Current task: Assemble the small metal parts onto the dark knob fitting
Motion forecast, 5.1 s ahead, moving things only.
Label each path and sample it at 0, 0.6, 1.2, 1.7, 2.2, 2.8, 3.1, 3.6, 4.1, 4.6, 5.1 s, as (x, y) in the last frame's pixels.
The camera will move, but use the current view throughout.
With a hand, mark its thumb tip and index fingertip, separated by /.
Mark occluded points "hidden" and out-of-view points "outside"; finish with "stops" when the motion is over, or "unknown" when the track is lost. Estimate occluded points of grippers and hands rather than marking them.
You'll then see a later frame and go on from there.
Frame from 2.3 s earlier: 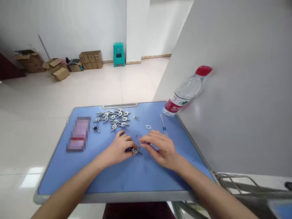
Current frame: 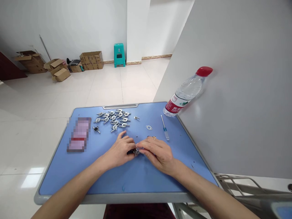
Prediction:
dark knob fitting with metal fork: (135, 151) (133, 153) (129, 143) (126, 135) (122, 126) (114, 128) stops
dark knob fitting: (96, 129) (96, 129) (96, 129) (96, 129) (96, 129) (96, 129) (96, 129) (97, 128) (113, 142) (114, 144) (126, 149)
small blue-handled screwdriver: (139, 149) (137, 153) (138, 152) (163, 124) (143, 127) (135, 128) (135, 128) (137, 129) (136, 128) (140, 128) hidden
left hand: (135, 152)/(137, 152) (136, 152)/(135, 155) (134, 150)/(135, 155) (124, 135)/(129, 135) (116, 130)/(124, 126) (111, 127)/(118, 125) (88, 125)/(93, 120) (97, 134)/(101, 130) (112, 145)/(113, 139) (113, 146)/(117, 144) (127, 152)/(128, 147)
right hand: (143, 149)/(136, 148) (140, 154)/(134, 153) (138, 152)/(135, 153) (169, 123)/(165, 123) (145, 127)/(139, 126) (139, 132)/(135, 132) (139, 133)/(135, 133) (140, 134)/(137, 136) (139, 134)/(135, 134) (143, 130)/(138, 130) unknown

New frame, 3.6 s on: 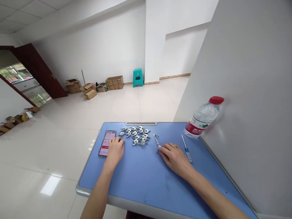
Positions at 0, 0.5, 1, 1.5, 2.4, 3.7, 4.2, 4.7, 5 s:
dark knob fitting: (122, 140) (135, 154) (137, 155) (148, 163) (151, 165) (152, 168) (153, 168) (151, 167) (151, 166)
U-shaped metal fork: (156, 136) (156, 136) (156, 136) (156, 136) (156, 136) (156, 136) (156, 136) (153, 143) (153, 166)
left hand: (122, 145)/(126, 142) (135, 156)/(136, 151) (136, 157)/(139, 155) (149, 165)/(150, 161) (149, 166)/(154, 162) (153, 169)/(153, 168) (151, 162)/(150, 163) (149, 167)/(152, 167) (148, 166)/(152, 166)
right hand: (161, 150)/(158, 151) (160, 150)/(156, 150) (164, 146)/(159, 146) unknown

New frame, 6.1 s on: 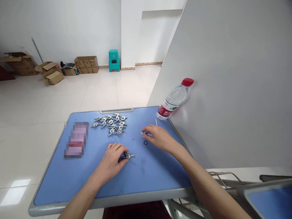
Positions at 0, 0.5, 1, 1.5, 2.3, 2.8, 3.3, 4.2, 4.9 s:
dark knob fitting: (128, 156) (128, 156) (128, 156) (129, 156) (129, 156) (129, 156) (129, 156) (128, 159) (130, 164)
U-shaped metal fork: (130, 156) (130, 156) (130, 156) (131, 156) (131, 157) (131, 157) (131, 157) (131, 160) (133, 166)
oval metal washer plate: (143, 133) (143, 133) (139, 141) (143, 141) (145, 138) (145, 138) (145, 138) (143, 140) (141, 148)
black ring: (146, 142) (146, 142) (146, 142) (146, 142) (146, 143) (136, 154) (130, 155) (128, 156) hidden
left hand: (125, 158)/(129, 154) (125, 158)/(128, 157) (127, 157)/(128, 156) (126, 156)/(129, 156) (126, 157)/(130, 156) (126, 157)/(130, 156) (127, 158)/(130, 156) (128, 159)/(129, 155) (131, 163)/(129, 152)
right hand: (144, 136)/(142, 134) (145, 133)/(144, 133) (143, 140)/(142, 143) (148, 139)/(144, 142) (149, 142)/(146, 144) (138, 155)/(136, 160) (132, 152)/(130, 152) (145, 140)/(143, 140) (138, 149)/(138, 143)

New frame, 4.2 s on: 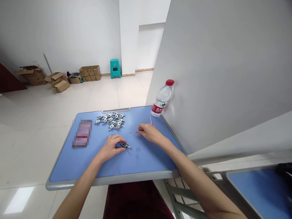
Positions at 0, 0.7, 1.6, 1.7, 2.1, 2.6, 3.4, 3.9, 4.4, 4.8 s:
dark knob fitting: (125, 145) (126, 148) (126, 158) (126, 158) (124, 153) (124, 150) (127, 146) stops
U-shaped metal fork: (127, 146) (128, 150) (128, 159) (128, 159) (126, 154) (126, 150) (129, 147) stops
oval metal washer plate: (138, 132) (135, 138) (146, 154) (143, 154) (129, 150) (127, 148) (128, 146) stops
right hand: (140, 133)/(138, 133) (134, 139)/(133, 135) (144, 153)/(143, 145) (141, 153)/(140, 145) (127, 148)/(127, 143) (129, 146)/(128, 147) (132, 147)/(132, 150) (134, 145)/(133, 148) (135, 135)/(134, 138) (138, 133)/(137, 136)

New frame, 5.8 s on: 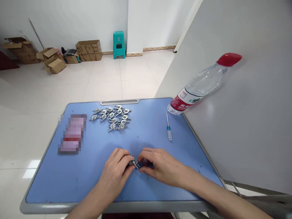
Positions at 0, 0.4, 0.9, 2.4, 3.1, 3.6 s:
small blue-handled screwdriver: (147, 162) (146, 163) (147, 165) (146, 169) (149, 164) (151, 145)
right hand: (142, 167)/(140, 166) (144, 165)/(143, 169) (144, 166)/(144, 169) (144, 160)/(136, 167) (139, 162)/(135, 164) (144, 148)/(142, 154)

